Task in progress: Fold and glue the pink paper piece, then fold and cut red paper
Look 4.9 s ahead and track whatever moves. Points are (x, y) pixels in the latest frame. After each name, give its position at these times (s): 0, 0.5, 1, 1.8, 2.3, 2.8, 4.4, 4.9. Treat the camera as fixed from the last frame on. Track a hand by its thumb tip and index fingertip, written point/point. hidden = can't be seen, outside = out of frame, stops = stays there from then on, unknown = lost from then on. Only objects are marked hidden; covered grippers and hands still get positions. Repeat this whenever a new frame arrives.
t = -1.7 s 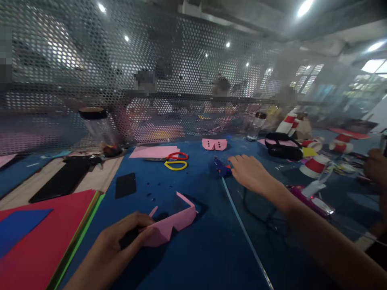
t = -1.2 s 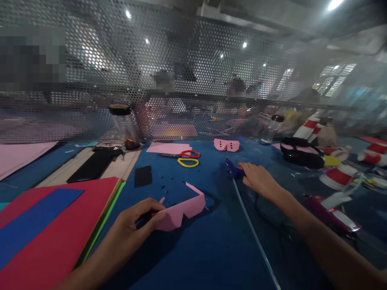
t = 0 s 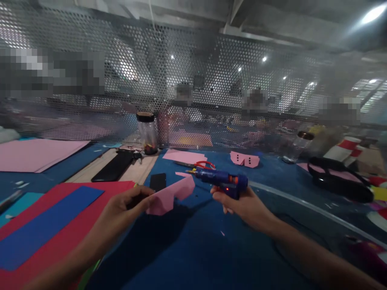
pink paper glasses: (173, 193) (169, 198) (169, 200) (170, 201) (170, 202) (170, 202) hidden (155, 183)
blue hot glue gun: (223, 180) (208, 203) (205, 207) (203, 211) (202, 211) (202, 211) (204, 192) (203, 192)
left hand: (156, 196)/(156, 204) (153, 200)/(151, 208) (155, 201)/(152, 209) stops
right hand: (212, 194)/(210, 193) (204, 213)/(213, 218) (202, 218)/(206, 218) (200, 219)/(206, 218) (200, 218)/(207, 219) (201, 219)/(208, 220) (205, 201)/(207, 204) (203, 201)/(203, 198)

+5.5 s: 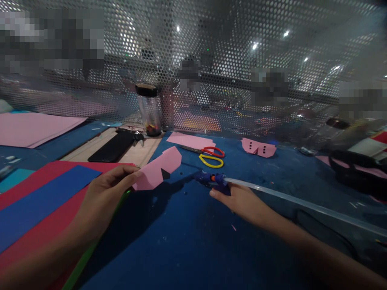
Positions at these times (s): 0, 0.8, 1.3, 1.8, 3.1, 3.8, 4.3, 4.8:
pink paper glasses: (158, 168) (164, 173) (172, 181) stops
blue hot glue gun: (213, 180) (222, 184) (215, 195) (213, 196) stops
left hand: (143, 173)/(143, 172) (148, 176)/(145, 184) (155, 185)/(153, 190) stops
right hand: (212, 189)/(211, 186) (215, 195)/(216, 195) (210, 205)/(214, 203) (209, 206)/(211, 200) (211, 206)/(214, 203) (211, 206)/(215, 206) stops

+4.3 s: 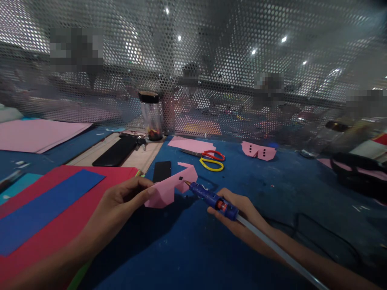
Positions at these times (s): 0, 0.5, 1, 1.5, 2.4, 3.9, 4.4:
pink paper glasses: (173, 185) (172, 186) (172, 186) (166, 177) (152, 166) (157, 170) (167, 179)
blue hot glue gun: (213, 200) (213, 200) (213, 200) (221, 188) (203, 178) (210, 182) (211, 197)
small black paper dot: (181, 178) (181, 178) (181, 178) (174, 168) (158, 156) (163, 159) (174, 170)
left hand: (154, 189)/(154, 197) (155, 189)/(155, 196) (155, 189)/(154, 196) (150, 181)/(148, 185) (140, 172)/(137, 173) (143, 174)/(144, 176) (151, 182)/(148, 189)
right hand: (210, 207)/(217, 209) (210, 208)/(218, 210) (212, 209)/(218, 210) (214, 201)/(218, 202) (201, 189)/(205, 194) (205, 193)/(208, 195) (207, 206)/(208, 200)

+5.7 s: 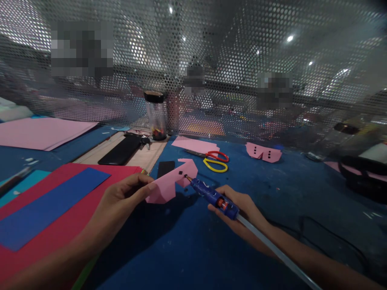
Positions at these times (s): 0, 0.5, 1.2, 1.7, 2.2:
right hand: (214, 208)/(213, 199) (213, 207)/(213, 199) (213, 205)/(216, 204) (213, 205)/(220, 207) (212, 204)/(220, 206)

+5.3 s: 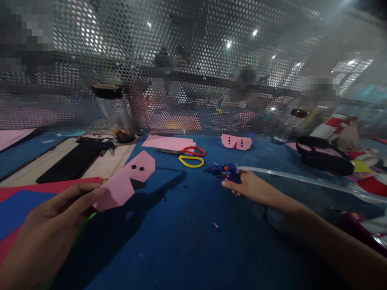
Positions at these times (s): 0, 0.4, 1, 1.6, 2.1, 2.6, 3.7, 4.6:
pink paper glasses: (126, 180) (130, 182) (136, 186) stops
blue hot glue gun: (224, 171) (218, 178) (195, 199) (196, 200) stops
small black paper dot: (134, 167) (138, 170) (145, 175) stops
small black paper dot: (141, 168) (146, 172) (152, 177) stops
left hand: (105, 193)/(103, 188) (110, 191)/(113, 191) (113, 194)/(113, 202) stops
right hand: (222, 182)/(228, 186) (210, 193)/(213, 193) (194, 206)/(195, 201) (209, 206)/(195, 199) stops

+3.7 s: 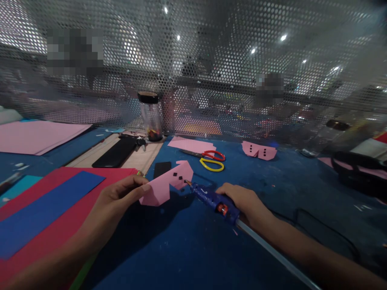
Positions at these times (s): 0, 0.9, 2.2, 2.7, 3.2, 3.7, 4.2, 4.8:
blue hot glue gun: (215, 202) (215, 204) (227, 188) (223, 190) (225, 190) (225, 189) (228, 190) (226, 194)
right hand: (228, 208)/(216, 199) (229, 211)/(215, 201) (222, 196)/(225, 195) (221, 197)/(219, 190) (221, 195)/(222, 189) (221, 197)/(222, 191) (222, 195)/(223, 191) (225, 199)/(220, 192)

